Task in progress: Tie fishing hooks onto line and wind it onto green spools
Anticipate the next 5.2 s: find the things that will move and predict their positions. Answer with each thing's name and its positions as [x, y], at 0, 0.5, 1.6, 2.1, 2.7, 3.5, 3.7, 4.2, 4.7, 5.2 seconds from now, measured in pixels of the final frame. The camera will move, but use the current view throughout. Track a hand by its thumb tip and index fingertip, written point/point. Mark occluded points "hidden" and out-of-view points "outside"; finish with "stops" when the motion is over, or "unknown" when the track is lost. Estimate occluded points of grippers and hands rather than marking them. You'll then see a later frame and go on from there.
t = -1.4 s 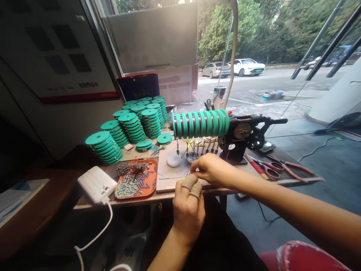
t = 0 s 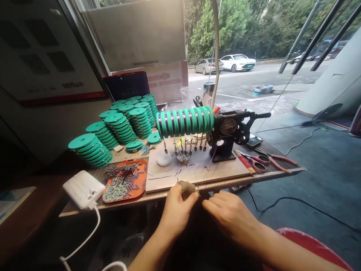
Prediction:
fishing line with small metal tackle: [200, 194] [187, 185] [192, 188] [199, 193] [200, 195] [194, 194] [195, 194] [175, 179] [189, 193] [171, 181]
left hand: [200, 192]/[197, 195] [195, 187]/[193, 193] [197, 189]/[198, 189] [200, 194]/[198, 194] [201, 195]/[200, 199] [195, 197]/[191, 194] [197, 196]/[193, 195] [182, 197]/[188, 187] [192, 195]/[188, 196] [183, 197]/[189, 188]
right hand: [210, 208]/[209, 220] [187, 182]/[192, 188] [196, 186]/[198, 193] [205, 186]/[200, 191] [205, 213]/[210, 222] [203, 201]/[197, 202] [202, 210]/[197, 208] [171, 177]/[176, 182] [196, 209]/[192, 207] [166, 178]/[169, 183]

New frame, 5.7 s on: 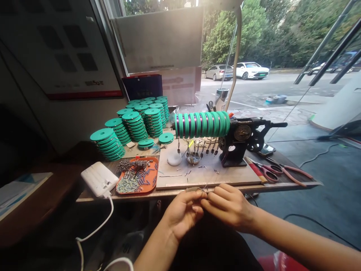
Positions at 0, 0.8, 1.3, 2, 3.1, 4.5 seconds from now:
fishing line with small metal tackle: [204, 192] [191, 184] [209, 198] [205, 193] [202, 191] [187, 180]
left hand: [205, 195]/[204, 194] [201, 194]/[203, 195] [211, 199]/[210, 201] [205, 196]/[202, 193] [203, 195]/[202, 193] [197, 196]/[203, 187]
right hand: [211, 209]/[204, 207] [190, 178]/[189, 179] [207, 214]/[213, 223] [215, 199]/[207, 201] [201, 181]/[199, 184] [183, 176]/[185, 177]

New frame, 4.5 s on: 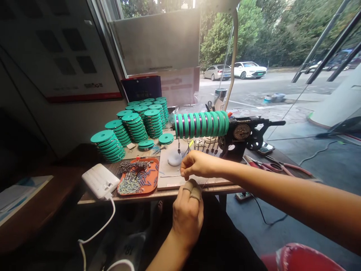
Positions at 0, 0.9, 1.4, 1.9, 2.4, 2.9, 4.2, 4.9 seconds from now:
fishing line with small metal tackle: [187, 179] [189, 180] [204, 191] [209, 193] [209, 194] [210, 193] [216, 196] [214, 194]
left hand: [198, 195]/[203, 185] [198, 196]/[202, 187] [205, 195]/[203, 193] [209, 196]/[206, 194] [209, 193]/[210, 197] [211, 196]/[207, 195] [216, 198]/[215, 197] [215, 198]/[213, 198]
right hand: [183, 175]/[185, 177] [195, 178]/[195, 184] [211, 178]/[210, 183] [211, 204]/[207, 208] [211, 199]/[215, 206] [218, 192]/[216, 194] [227, 190]/[219, 193] [223, 196]/[217, 200]

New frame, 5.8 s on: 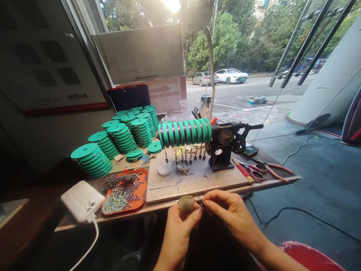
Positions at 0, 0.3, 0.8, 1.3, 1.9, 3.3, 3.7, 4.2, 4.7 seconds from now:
left hand: [203, 210]/[201, 210] [200, 220]/[202, 210] [199, 222]/[199, 210] [204, 209]/[202, 205] [205, 209]/[202, 207] [200, 210]/[201, 206] [203, 210]/[204, 207] [205, 209]/[205, 207] [206, 209]/[205, 207]
right hand: [203, 203]/[202, 207] [201, 201]/[200, 205] [198, 207]/[197, 213] [208, 202]/[204, 204] [213, 196]/[212, 205] [199, 201]/[201, 209] [198, 202]/[201, 209] [205, 215]/[202, 218] [207, 209]/[206, 219]

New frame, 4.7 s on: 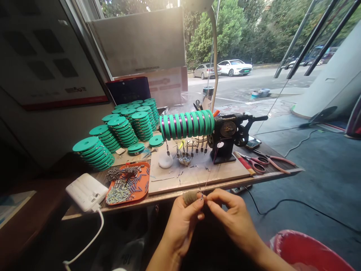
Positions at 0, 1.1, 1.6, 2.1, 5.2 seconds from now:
pink-handled pliers: [273, 160] [273, 160] [273, 160] [273, 160] [191, 215]
fishing line with small metal tackle: [203, 195] [172, 198] [165, 181] [182, 198] hidden
left hand: [207, 199]/[206, 197] [180, 196]/[174, 207] [167, 182]/[167, 184] [178, 195]/[179, 196] unknown
right hand: [208, 199]/[206, 208] [193, 192]/[190, 196] [176, 200]/[173, 206] [188, 197]/[187, 198] [212, 223]/[206, 218]

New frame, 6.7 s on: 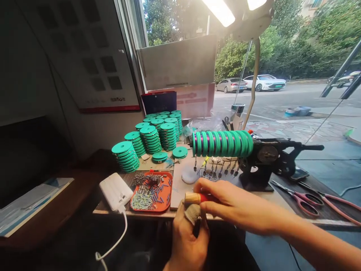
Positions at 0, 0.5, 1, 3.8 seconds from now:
red and tan stick tool: [202, 199] [196, 194] [259, 195] [300, 202]
fishing line with small metal tackle: [203, 193] [204, 197] [206, 200] [199, 200]
left hand: [203, 217]/[208, 207] [207, 229]/[209, 218] [219, 236]/[216, 230] [197, 165]/[196, 171]
right hand: [197, 197]/[199, 203] [186, 182]/[193, 188] [253, 187]/[257, 199] unknown

